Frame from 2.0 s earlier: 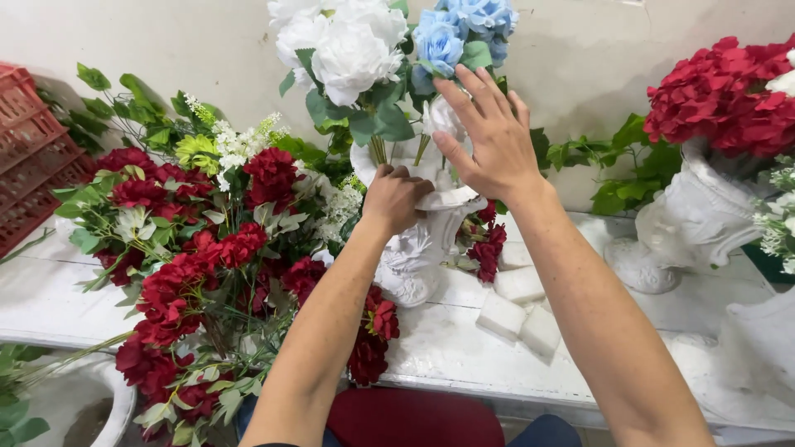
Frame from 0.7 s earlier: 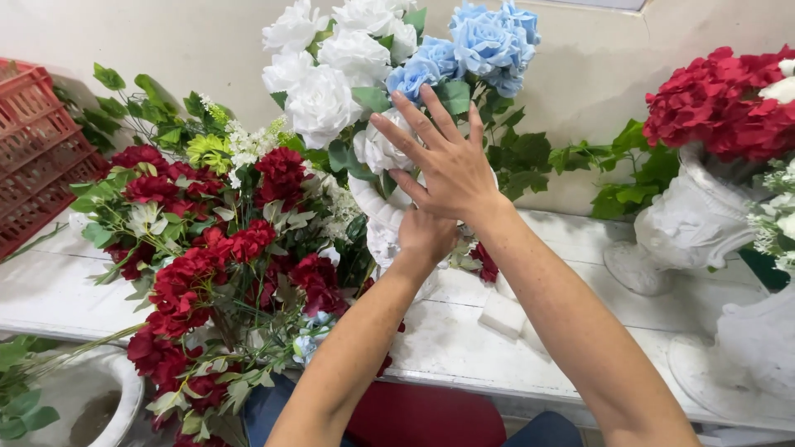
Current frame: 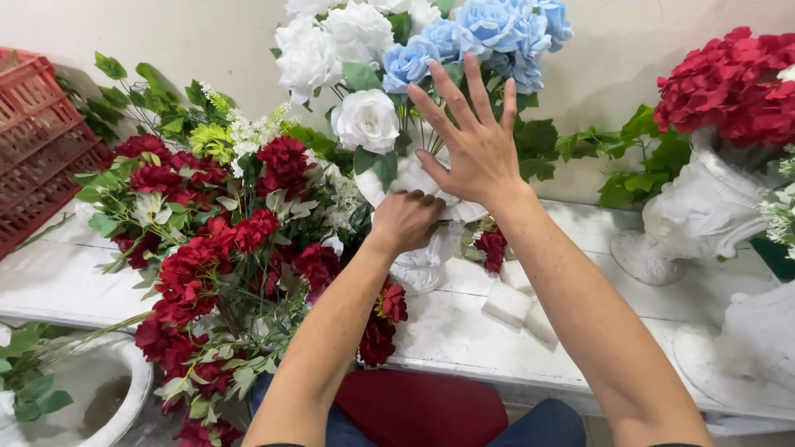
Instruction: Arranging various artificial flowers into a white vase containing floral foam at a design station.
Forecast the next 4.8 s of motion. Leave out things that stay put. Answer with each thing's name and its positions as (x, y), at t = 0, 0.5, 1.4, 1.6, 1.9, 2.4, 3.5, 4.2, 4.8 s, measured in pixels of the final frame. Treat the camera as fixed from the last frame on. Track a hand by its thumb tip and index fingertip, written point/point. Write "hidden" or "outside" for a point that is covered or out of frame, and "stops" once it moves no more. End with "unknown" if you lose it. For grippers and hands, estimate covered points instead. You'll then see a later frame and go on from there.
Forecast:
white ornate urn vase: (419, 236) (423, 235) (442, 210) stops
red hydrangea bunch with pale leaves: (283, 171) (283, 171) (283, 171) (283, 171) (283, 171) (283, 171) (283, 171) (239, 177) (236, 172)
left hand: (443, 225)/(429, 212) (437, 227)/(435, 210) (397, 176)/(381, 132) (353, 185)/(337, 142) (289, 205)/(276, 169) (256, 228)/(249, 209) (279, 214)/(274, 206) (258, 235)/(243, 210) (248, 230)/(247, 209)
right hand: (415, 150)/(411, 89) (426, 152)/(413, 95) (389, 173)/(388, 120) (347, 194)/(336, 144) (292, 212)/(282, 168) (267, 230)/(266, 200) (291, 214)/(299, 212) (284, 208)/(291, 207) (280, 208)/(287, 202)

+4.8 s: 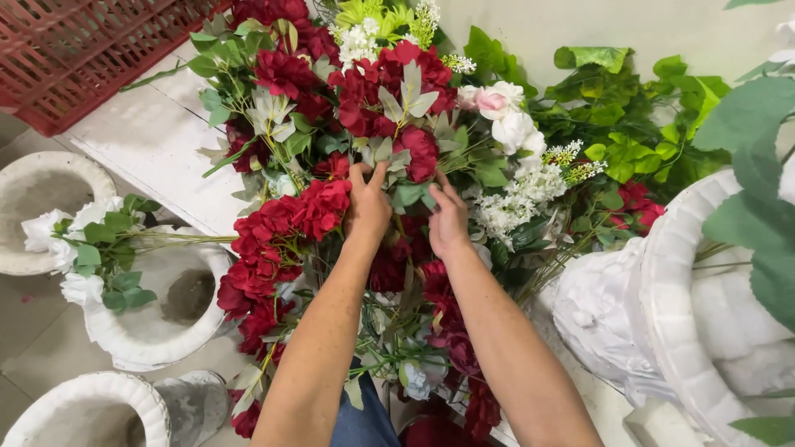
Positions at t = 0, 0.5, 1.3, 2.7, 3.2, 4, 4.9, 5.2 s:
white and pink rose bunch: (487, 139) (498, 106) (489, 144) (432, 144) (622, 163) outside outside outside
red hydrangea bunch with pale leaves: (393, 106) (393, 110) (406, 125) stops
left hand: (379, 195)/(387, 166) (388, 200)/(386, 174) (425, 261)/(432, 246) (461, 383)/(461, 366) outside outside outside outside
right hand: (431, 185)/(439, 170) (443, 184)/(462, 161) (430, 270)/(460, 229) (447, 382)/(456, 364) outside outside outside outside

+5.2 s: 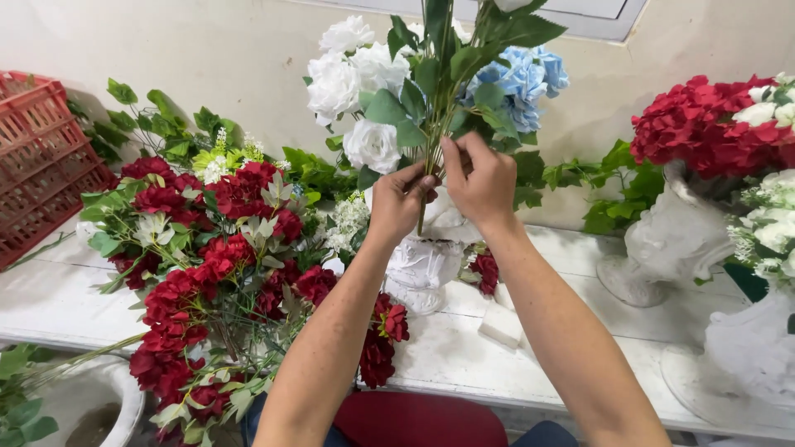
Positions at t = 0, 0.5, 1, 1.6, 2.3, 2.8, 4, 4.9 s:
white and pink rose bunch: (453, 68) (451, 62) (453, 60) (453, 74) (457, 77) (453, 101) (446, 120) (444, 121)
left hand: (432, 176)/(436, 164) (428, 168)/(434, 160) (419, 184)/(426, 172) (419, 209)/(422, 197) (427, 195)/(425, 200) (415, 228)/(424, 213) (418, 229)/(428, 220) (448, 203)/(409, 175)
right hand: (441, 141)/(450, 161) (428, 112)/(393, 85) (423, 131)/(386, 94) (427, 168)/(386, 106) (431, 148)/(398, 106) (426, 170)/(394, 131) (431, 176)/(379, 141) (415, 173)/(371, 134)

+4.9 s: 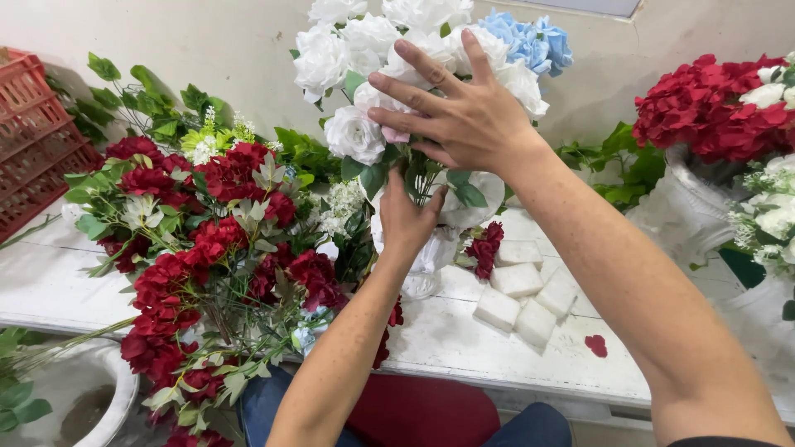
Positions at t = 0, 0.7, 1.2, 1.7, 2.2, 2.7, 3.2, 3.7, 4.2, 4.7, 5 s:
white and pink rose bunch: (441, 99) (439, 97) (443, 100) (443, 124) (438, 127) (427, 134) (435, 134) (444, 130) stops
left hand: (445, 186)/(404, 157) (448, 171)/(388, 139) (438, 168)/(428, 176) (422, 189)/(420, 194) (415, 195)/(424, 185) (426, 192)/(412, 208) (414, 150)/(410, 116) (424, 168)/(410, 89) (414, 141)/(402, 84) (359, 134)/(349, 99) (378, 146)/(369, 118)
right hand: (410, 154)/(364, 112) (394, 131)/(366, 110) (405, 132)/(375, 110) (404, 160)/(373, 133) (396, 165)/(363, 142) (408, 122)/(396, 68) (436, 142)/(435, 85) (440, 172)/(431, 121) (450, 163)/(451, 113) (461, 127)/(466, 89) (423, 141)/(414, 93)

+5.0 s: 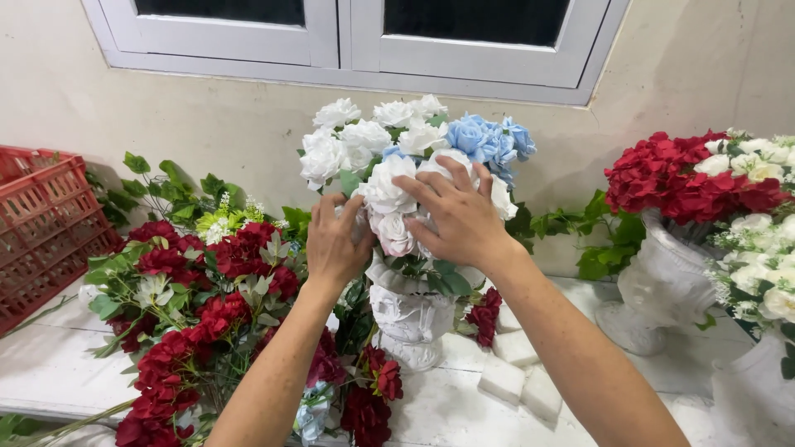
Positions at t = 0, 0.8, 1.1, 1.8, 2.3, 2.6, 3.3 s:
left hand: (370, 224)/(362, 202) (356, 197)/(343, 172) (403, 229)/(391, 190) (404, 228)/(390, 181) (402, 225)/(400, 186) (416, 260)/(397, 184) (387, 226)/(392, 187)
right hand: (407, 220)/(397, 182) (387, 237)/(374, 185) (461, 187)/(466, 144) (443, 226)/(441, 183) (434, 235)/(423, 192) (437, 251)/(421, 193) (419, 257)/(408, 211)

